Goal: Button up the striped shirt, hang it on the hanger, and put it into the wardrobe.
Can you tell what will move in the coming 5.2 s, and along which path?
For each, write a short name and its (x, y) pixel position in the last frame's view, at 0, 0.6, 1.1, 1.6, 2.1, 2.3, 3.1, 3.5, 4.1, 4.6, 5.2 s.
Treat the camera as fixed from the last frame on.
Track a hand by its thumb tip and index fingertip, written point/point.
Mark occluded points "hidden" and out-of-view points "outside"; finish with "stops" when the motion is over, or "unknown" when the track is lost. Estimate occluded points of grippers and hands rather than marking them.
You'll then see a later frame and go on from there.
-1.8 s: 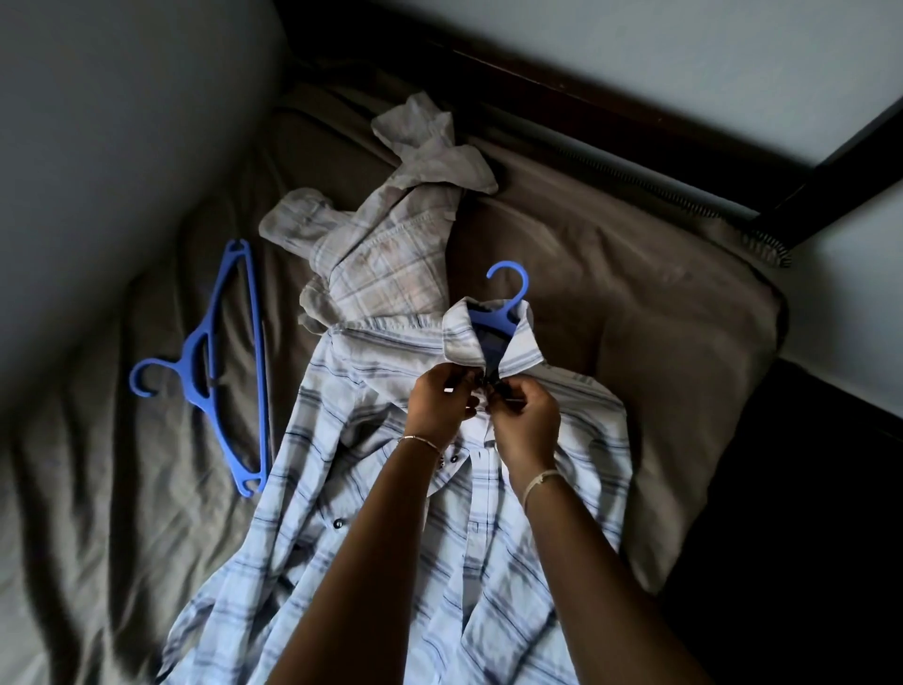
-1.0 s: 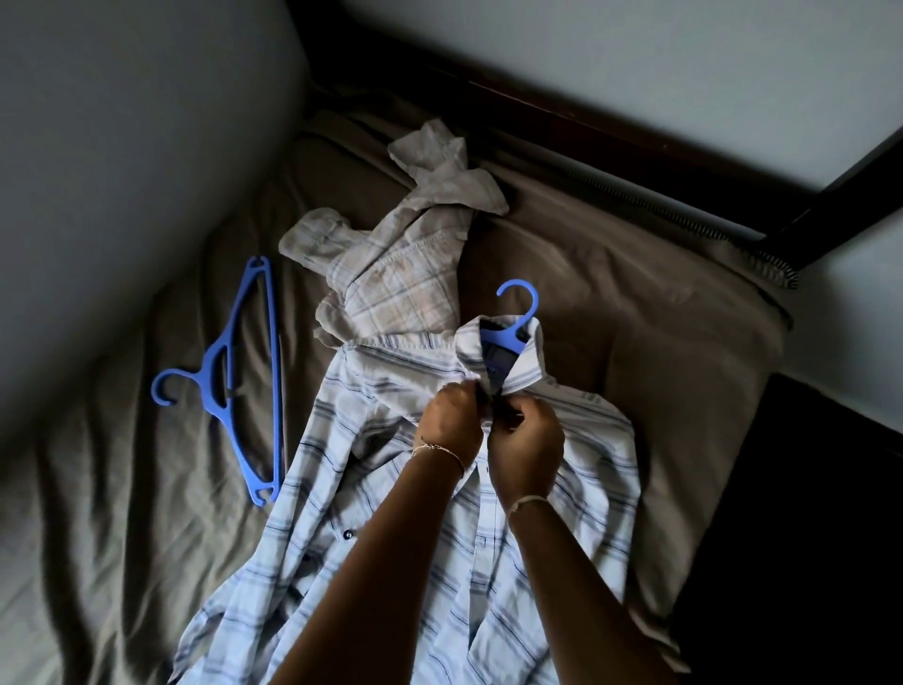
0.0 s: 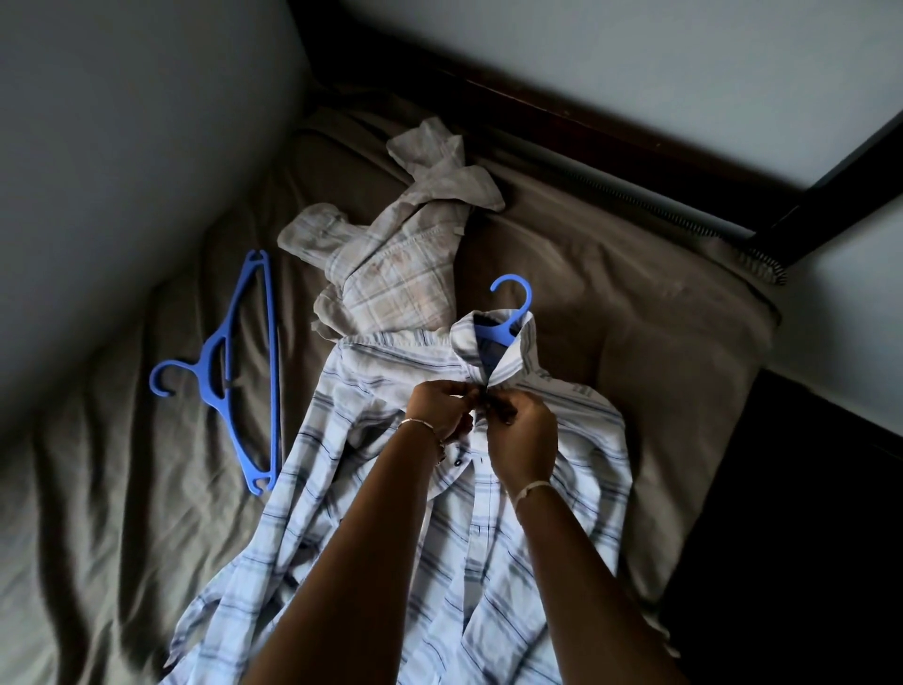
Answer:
left hand: (476, 394)/(477, 393) (474, 400)/(476, 394) (482, 394)/(482, 389) (466, 381)/(477, 393) (474, 394)/(483, 400) (472, 395)/(477, 397) (493, 411)/(474, 415) (476, 402)/(473, 412) (463, 409)/(461, 411) (450, 456)/(450, 445) (440, 500)/(437, 489)
right hand: (487, 405)/(482, 395) (483, 400)/(483, 390) (483, 396)/(483, 392) (473, 405)/(479, 392) (484, 415)/(479, 406) (472, 413)/(477, 408) (475, 410)/(474, 420) (475, 416)/(471, 421) (483, 422)/(481, 417) (494, 452)/(494, 444) (507, 532)/(508, 506)

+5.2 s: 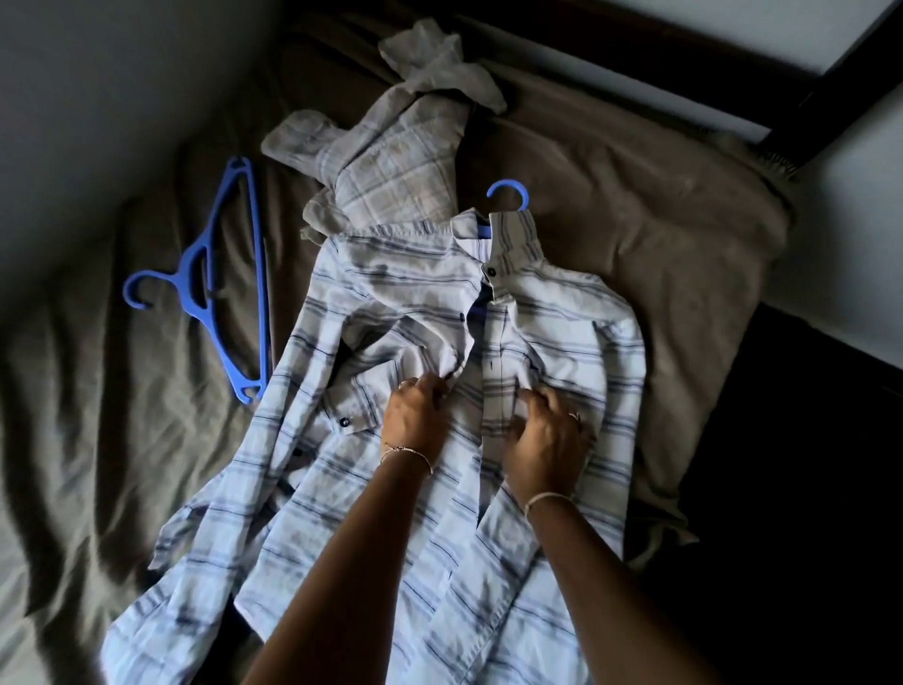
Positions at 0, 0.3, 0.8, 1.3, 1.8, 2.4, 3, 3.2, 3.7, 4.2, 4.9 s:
white shirt with blue stripes: (459, 438) (453, 461) (457, 450) (456, 467) (434, 500) (449, 469) (446, 446) (447, 444) (464, 455) (460, 457) (458, 461)
left hand: (446, 399)/(442, 392) (435, 422)/(437, 406) (489, 469)/(478, 454) (486, 494)/(487, 512) (456, 570)/(453, 540) (438, 426)/(451, 419) (440, 365)/(432, 349) (453, 351)/(447, 346) (467, 351)/(454, 345) (461, 353)/(458, 340) (462, 374)/(463, 363)
right hand: (517, 431)/(518, 404) (523, 428)/(533, 411) (490, 485)/(501, 466) (511, 488)/(506, 467) (468, 544)/(463, 542) (484, 448)/(467, 430) (445, 360)/(472, 360) (446, 357)/(474, 365) (477, 382)/(480, 376) (481, 379)/(483, 367) (468, 381)/(470, 377)

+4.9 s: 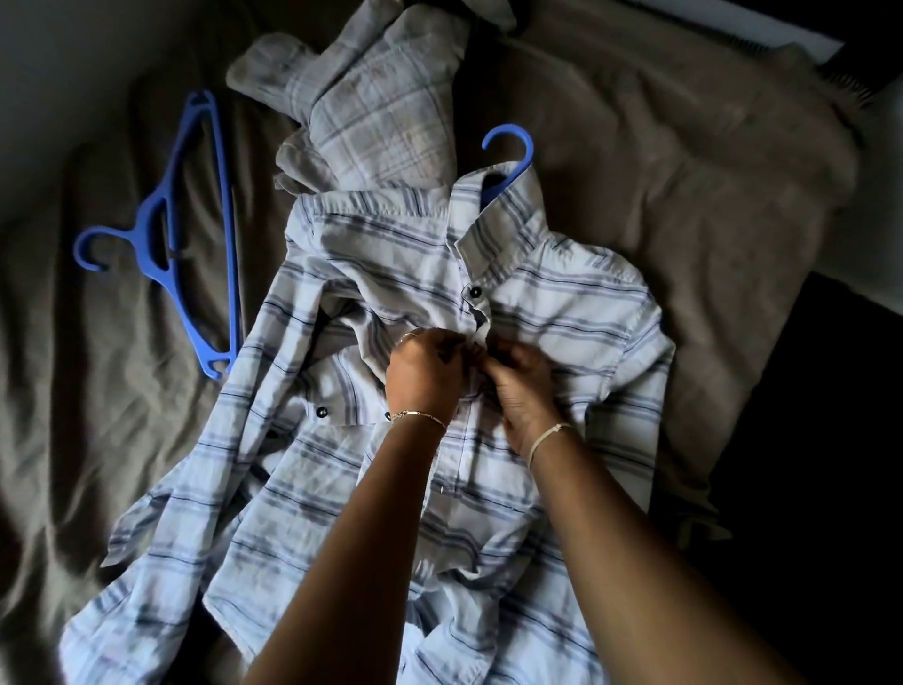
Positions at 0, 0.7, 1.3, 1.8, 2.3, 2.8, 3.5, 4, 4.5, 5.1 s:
white shirt with blue stripes: (454, 445) (448, 445) (447, 443) (448, 442) (447, 440) (447, 445) (432, 454) (440, 458) (439, 452) (432, 472)
left hand: (459, 346)/(461, 334) (461, 352)/(456, 345) (449, 343)/(451, 349) (473, 348)/(461, 350) (453, 345)/(459, 351) (429, 401)/(417, 389) (414, 440)/(415, 409) (444, 431)/(431, 438) (435, 428)/(430, 418) (445, 440)/(440, 443)
right hand: (466, 355)/(470, 349) (462, 354)/(462, 346) (454, 354)/(458, 349) (457, 365)/(460, 354) (460, 353)/(460, 348) (439, 395)/(459, 361) (436, 419)/(461, 417) (453, 431)/(467, 423) (456, 428)/(464, 422) (445, 437)/(454, 435)

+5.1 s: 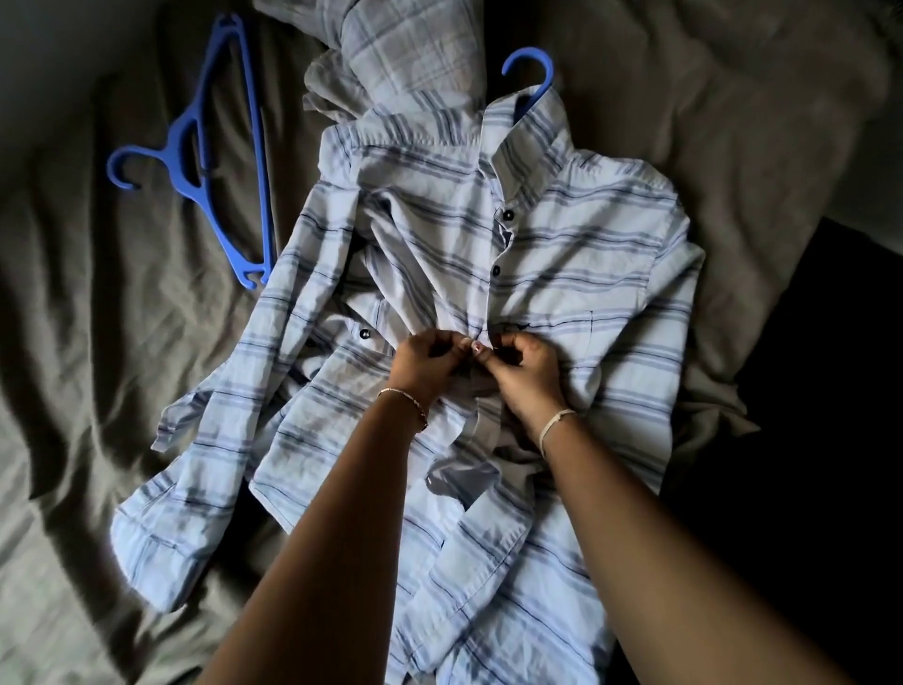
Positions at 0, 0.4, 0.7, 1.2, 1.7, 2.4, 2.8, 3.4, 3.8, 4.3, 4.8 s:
white shirt with blue stripes: (463, 379) (463, 382) (464, 377) (463, 371) (467, 368) (463, 368) (457, 373) (437, 394) (420, 411) (435, 387) (443, 381)
left hand: (475, 347)/(471, 348) (469, 347)/(466, 347) (462, 348)/(463, 348) (465, 341)/(463, 349) (464, 345)/(466, 349) (403, 380)/(359, 374) (388, 428)/(386, 425) (319, 479)/(317, 469) (339, 562)/(337, 564) (342, 423)/(338, 382) (300, 403)/(297, 386)
right hand: (474, 346)/(484, 344) (476, 346)/(478, 346) (475, 350)/(476, 346) (472, 352)/(472, 346) (469, 356)/(470, 350) (460, 375)/(483, 369) (437, 455)/(432, 412) (374, 435)/(376, 412) (358, 443)/(350, 443) (366, 457)/(367, 429) (381, 461)/(378, 419)

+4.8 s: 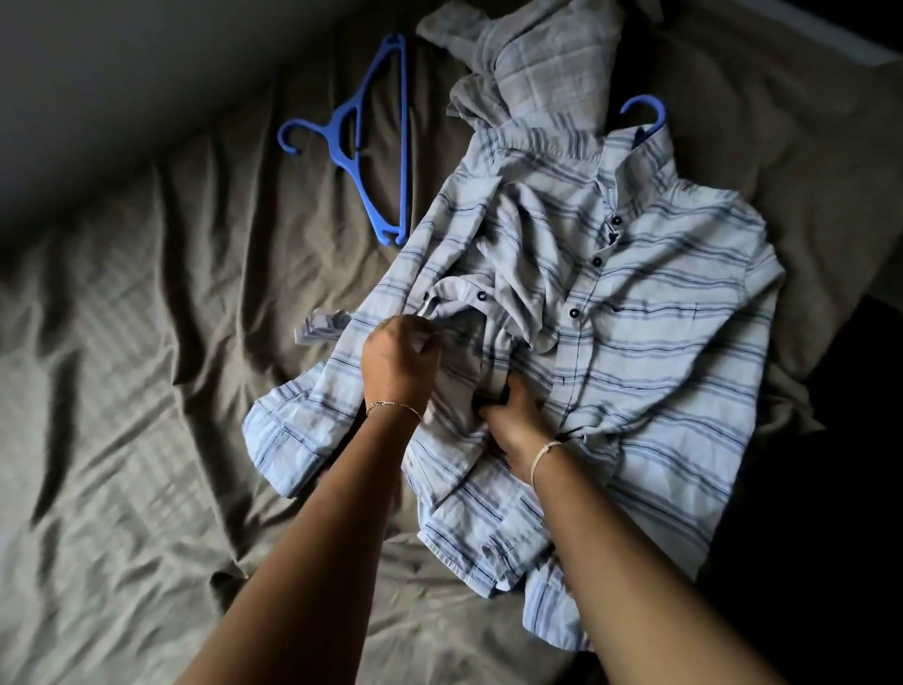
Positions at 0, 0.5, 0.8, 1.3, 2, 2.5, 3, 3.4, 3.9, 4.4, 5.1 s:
white shirt with blue stripes: (550, 342) (549, 348) (550, 352) (557, 346) (544, 359) (549, 359) (539, 365) (535, 368) (543, 359) stops
left hand: (429, 338)/(427, 324) (422, 359)/(421, 346) (464, 451)/(461, 424) (436, 454)/(391, 419) (399, 451)/(414, 394) (412, 419)/(424, 394) (385, 447)/(379, 427) (460, 552)/(425, 544) (508, 413)/(517, 399) (519, 384)/(525, 366) (524, 369)/(508, 363)
right hand: (476, 408)/(478, 371) (449, 341)/(432, 333) (494, 313)/(485, 339) (499, 342)/(489, 333) (481, 422)/(483, 400) (482, 428)/(480, 418) (463, 411)/(461, 389) (463, 453)/(474, 438) (525, 435)/(546, 411) (540, 426)/(556, 405) (556, 391)/(578, 378)

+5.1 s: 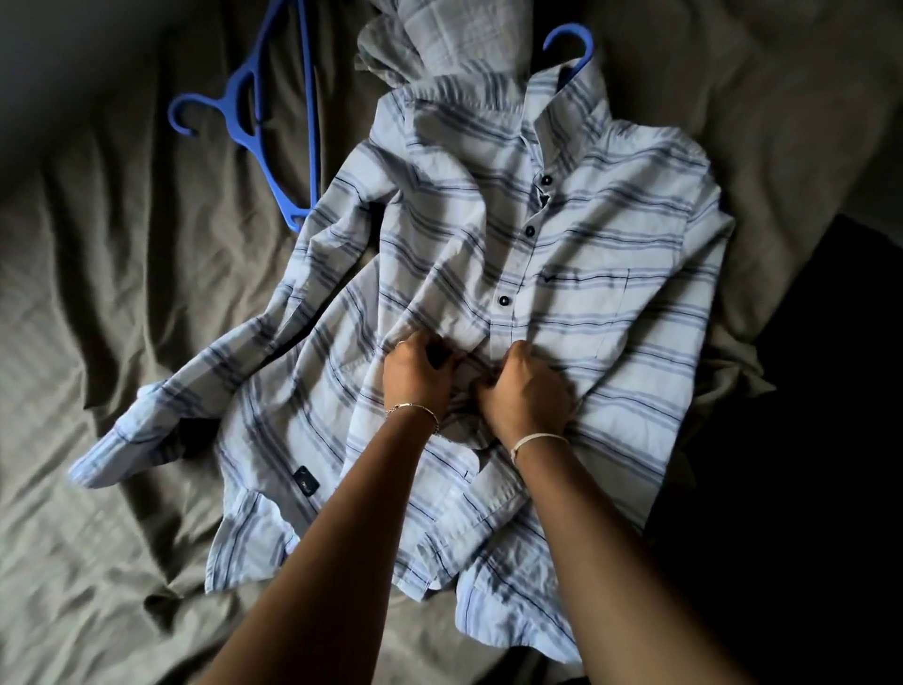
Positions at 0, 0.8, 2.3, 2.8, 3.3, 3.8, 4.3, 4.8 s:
white shirt with blue stripes: (483, 339) (481, 340) (478, 338) (478, 342) (476, 339) (476, 339) (470, 348) (468, 367)
left hand: (456, 354)/(441, 348) (470, 374)/(470, 375) (471, 378)/(471, 379) (475, 373)/(471, 386) (464, 372)/(465, 378) (470, 368)/(473, 379) (456, 435)/(441, 442) (441, 518)/(423, 501)
right hand: (489, 375)/(513, 359) (487, 376)/(486, 374) (488, 374)/(481, 377) (471, 389)/(476, 385) (468, 380)/(471, 381) (478, 376)/(475, 378) (498, 439)/(493, 428) (449, 537)/(464, 501)

